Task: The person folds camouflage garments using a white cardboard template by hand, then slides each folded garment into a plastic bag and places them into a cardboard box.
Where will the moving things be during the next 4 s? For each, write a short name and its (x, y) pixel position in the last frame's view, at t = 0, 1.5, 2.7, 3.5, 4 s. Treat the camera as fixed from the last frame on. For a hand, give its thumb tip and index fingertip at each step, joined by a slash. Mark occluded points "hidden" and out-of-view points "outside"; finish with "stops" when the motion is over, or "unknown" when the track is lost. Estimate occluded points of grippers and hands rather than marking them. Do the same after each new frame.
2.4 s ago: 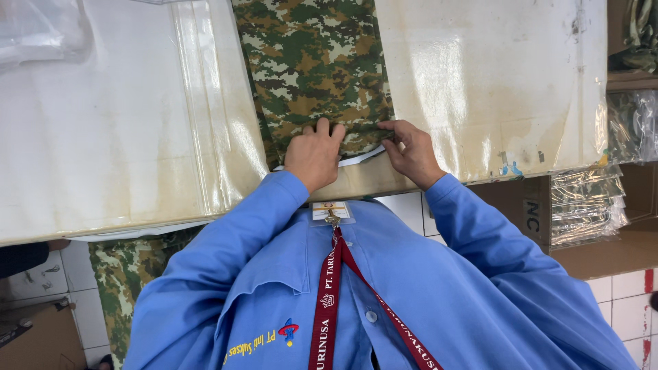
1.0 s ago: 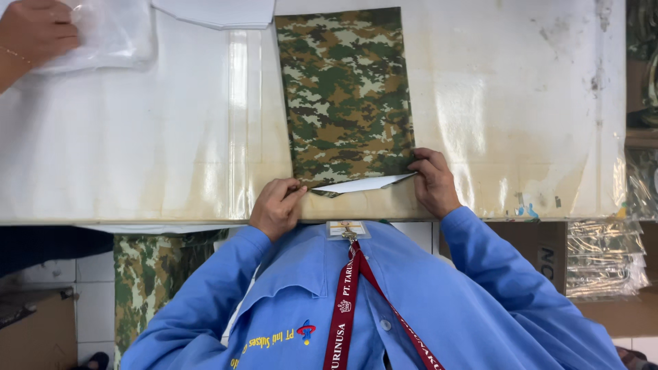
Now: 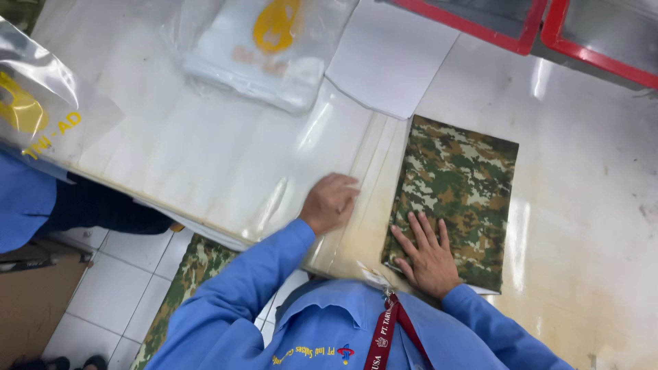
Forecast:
clear plastic bag with yellow emblem: (265, 41) (284, 97) (393, 191) (470, 207) (468, 210)
left hand: (352, 204)/(358, 200) (313, 190)/(320, 180) (413, 275)/(422, 259) (507, 272)/(497, 271) (496, 263)/(492, 265)
right hand: (396, 264)/(393, 233) (398, 247)/(401, 231) (491, 226)/(487, 225) (521, 247)/(519, 267) (502, 257)/(490, 279)

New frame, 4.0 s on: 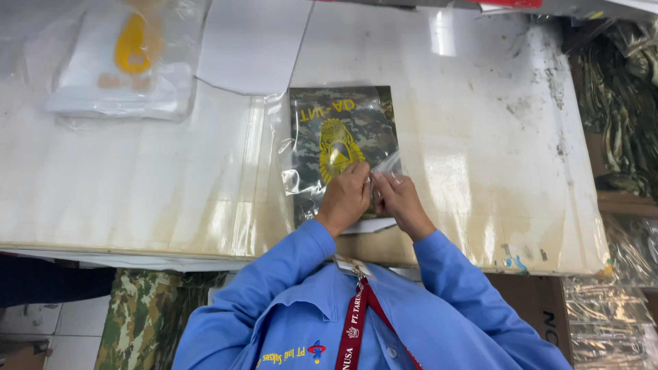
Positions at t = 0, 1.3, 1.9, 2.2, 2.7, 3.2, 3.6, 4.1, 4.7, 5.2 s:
clear plastic bag with yellow emblem: (339, 149) (345, 126) (350, 126) (341, 126) (383, 138) (395, 142) (405, 113) (396, 43) (388, 63) (379, 70)
left hand: (369, 184)/(366, 187) (396, 215)/(400, 214) (329, 162)/(301, 133) (334, 205)/(316, 175) (369, 220)/(356, 190) (366, 235)/(358, 195) (390, 183)/(378, 134) (386, 117)/(381, 82) (364, 159)/(365, 145) (440, 123)/(452, 84)
right hand: (376, 178)/(375, 201) (350, 187)/(346, 136) (337, 202)/(338, 169) (340, 233)/(334, 194) (379, 233)/(368, 210) (380, 248)/(373, 222) (418, 185)/(448, 155) (407, 103)/(427, 67) (417, 134)/(427, 104) (466, 126)/(465, 128)

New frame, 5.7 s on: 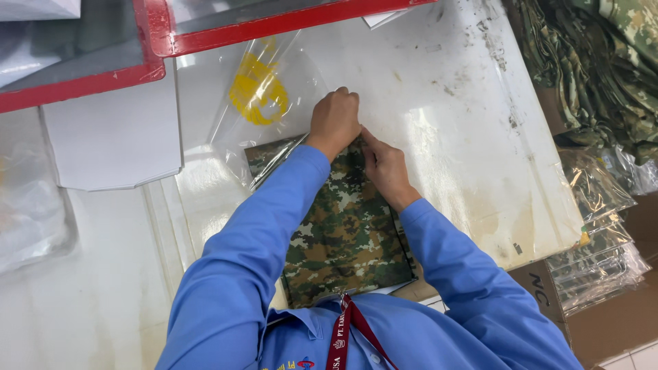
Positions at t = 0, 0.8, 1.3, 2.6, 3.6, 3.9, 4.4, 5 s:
folded camouflage garment with white cardboard insert: (334, 218) (335, 228) (335, 228) (332, 244) (336, 214) (366, 212) (462, 134) (478, 186)
clear plastic bag with yellow emblem: (267, 103) (296, 104) (325, 119) (332, 214) (340, 216) (366, 216) (449, 139) (461, 193)
left hand: (356, 124)/(349, 119) (323, 170)/(326, 151) (274, 205)/(274, 209) (295, 334)/(292, 336) (308, 323)/(305, 295) (333, 335)/(325, 281) (389, 236)/(390, 189) (393, 246)/(378, 208)
right hand: (369, 156)/(363, 135) (388, 162)/(385, 156) (405, 193)/(405, 193) (417, 321)/(413, 317) (430, 281)/(437, 268) (451, 292)/(450, 284) (513, 209)/(512, 200) (544, 237)/(527, 231)

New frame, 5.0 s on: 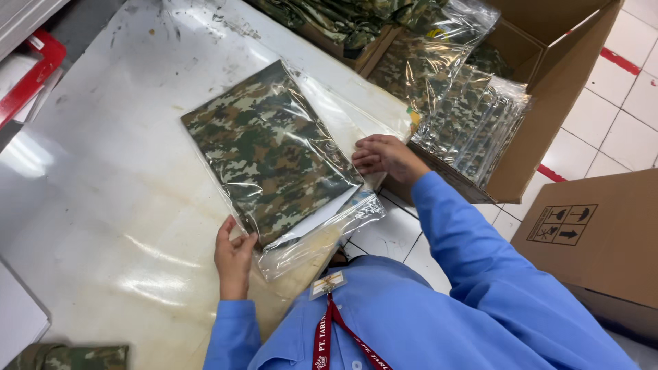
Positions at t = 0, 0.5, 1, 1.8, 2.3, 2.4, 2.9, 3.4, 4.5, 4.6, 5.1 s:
folded camouflage garment with white cardboard insert: (271, 154) (350, 142) (485, 84) (482, 103) hidden hidden hidden hidden (495, 72) stops
clear plastic bag with yellow emblem: (278, 164) (354, 150) (485, 88) (484, 100) hidden hidden hidden hidden (495, 72) stops
stack of bagged camouflage garments: hidden hidden outside outside outside outside outside outside outside outside (311, 143)
left hand: (259, 245)/(230, 224) (308, 229)/(291, 190) (361, 122)/(361, 110) (320, 94)/(314, 84) (270, 64)/(241, 56) (270, 64)/(239, 56) (268, 63)/(236, 53) (270, 63)/(237, 52) (310, 19)/(319, 17) (324, 49)/(319, 44) (278, 211)/(254, 204)
right hand: (362, 149)/(357, 151) (397, 187)/(397, 171) (491, 138)/(495, 133) (465, 75)/(463, 70) outside outside outside outside (417, 16)/(421, 17) (412, 57)/(416, 56) (433, 93)/(426, 113)

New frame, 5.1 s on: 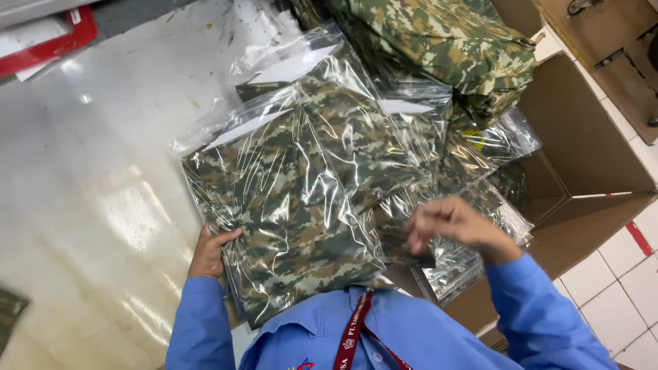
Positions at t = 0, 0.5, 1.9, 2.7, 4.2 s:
stack of bagged camouflage garments: (303, 190) (289, 198) (296, 219) (407, 232) (454, 271)
left hand: (238, 239)/(223, 219) (237, 237)/(227, 218) (248, 228)/(237, 208) (372, 229)/(359, 216) (305, 307)/(292, 290)
right hand: (419, 221)/(406, 232) (363, 129)/(384, 122) (397, 191)/(359, 200) (445, 268)/(458, 242) (465, 222)/(433, 231)

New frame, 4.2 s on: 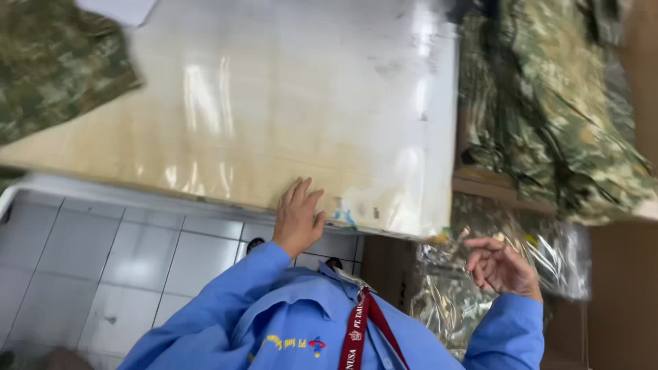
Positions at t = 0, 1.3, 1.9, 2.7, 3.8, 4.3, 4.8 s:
loose camouflage T-shirt: (57, 67) outside (13, 97) outside (88, 15) (174, 92) (196, 107)
left hand: (321, 220)/(321, 202) (14, 128)/outside outside outside outside (27, 144)/(13, 134) (32, 162)/(26, 143)
right hand: (498, 250)/(462, 246) (131, 109)/(118, 89) (222, 100)/(214, 88) (171, 113)/(163, 107) (388, 141)/(376, 122) (362, 182)/(365, 180) (364, 212)/(366, 208)

